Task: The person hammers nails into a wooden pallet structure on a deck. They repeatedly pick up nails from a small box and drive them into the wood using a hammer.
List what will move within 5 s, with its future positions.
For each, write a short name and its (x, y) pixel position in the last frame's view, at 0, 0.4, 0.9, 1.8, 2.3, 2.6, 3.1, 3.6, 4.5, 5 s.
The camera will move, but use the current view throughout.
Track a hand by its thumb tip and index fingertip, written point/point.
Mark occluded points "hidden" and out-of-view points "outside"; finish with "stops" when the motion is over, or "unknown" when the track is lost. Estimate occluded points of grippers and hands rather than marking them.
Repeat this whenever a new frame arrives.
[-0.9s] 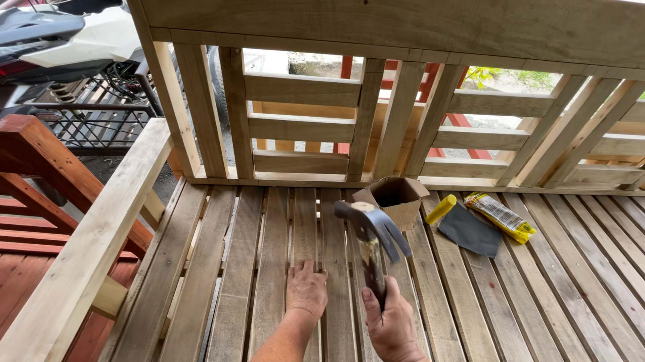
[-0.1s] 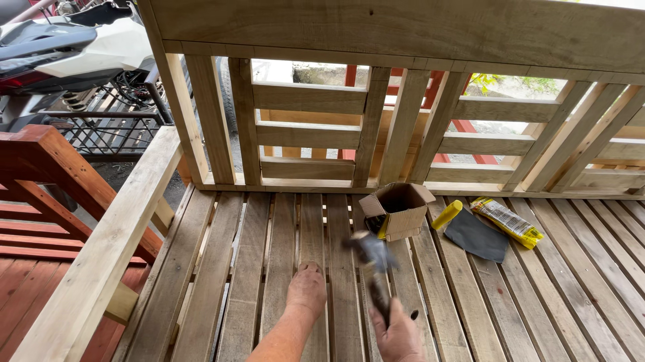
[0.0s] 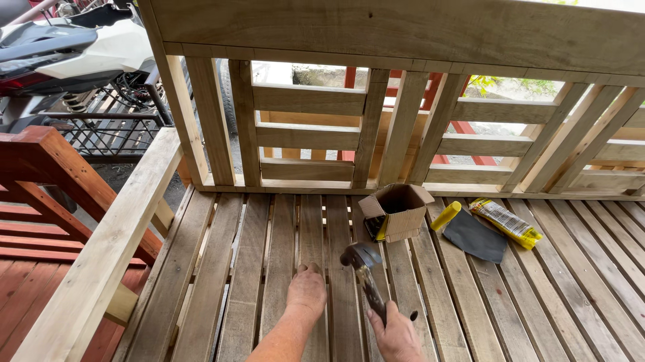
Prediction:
claw hammer: (370, 284) (389, 249) (380, 256) (369, 283) (365, 285) (363, 282) (387, 284) (417, 289) (405, 269) (390, 285)
left hand: (316, 284)/(316, 279) (320, 284)/(318, 281) (321, 286)/(320, 282) (322, 288)/(319, 279) (321, 287)/(318, 278) (321, 283)/(317, 277) (320, 268)/(321, 267) (364, 268)/(369, 253) (345, 264)/(352, 246) (351, 253)/(357, 239)
right hand: (369, 309)/(381, 321) (384, 292)/(388, 292) (378, 292)/(388, 298) (373, 310)/(389, 319) (369, 307)/(384, 312) (369, 310)/(385, 319) (390, 310)/(404, 316) (417, 313)/(432, 326) (406, 302)/(416, 313) (393, 313)/(406, 321)

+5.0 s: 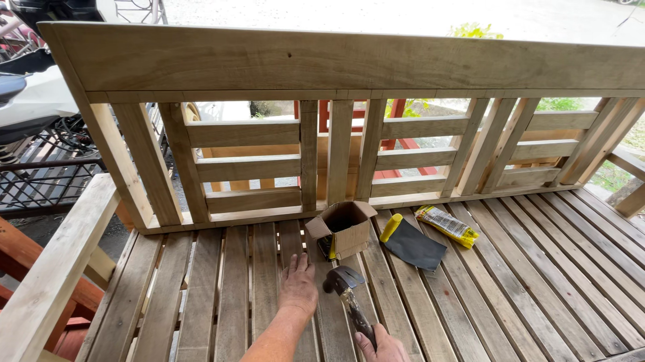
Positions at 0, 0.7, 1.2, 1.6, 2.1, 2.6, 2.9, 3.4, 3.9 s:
claw hammer: (352, 303) (412, 287) (394, 294) (393, 290) (388, 273) (387, 272) (388, 271) (382, 265) (377, 250)
left hand: (307, 277)/(313, 261) (343, 253)/(352, 246) (343, 234)/(347, 230) (334, 244)/(331, 237) (329, 236)/(330, 237) (330, 234)/(332, 236) (330, 234)/(332, 236) (336, 233)/(339, 232) (328, 224)/(333, 219)
right hand: (356, 331)/(371, 337) (411, 316)/(421, 315) (394, 315)/(406, 320) (392, 307)/(402, 308) (395, 300)/(401, 295) (394, 300)/(399, 298) (395, 296)/(399, 297) (389, 290)/(393, 294) (382, 278)/(381, 288)

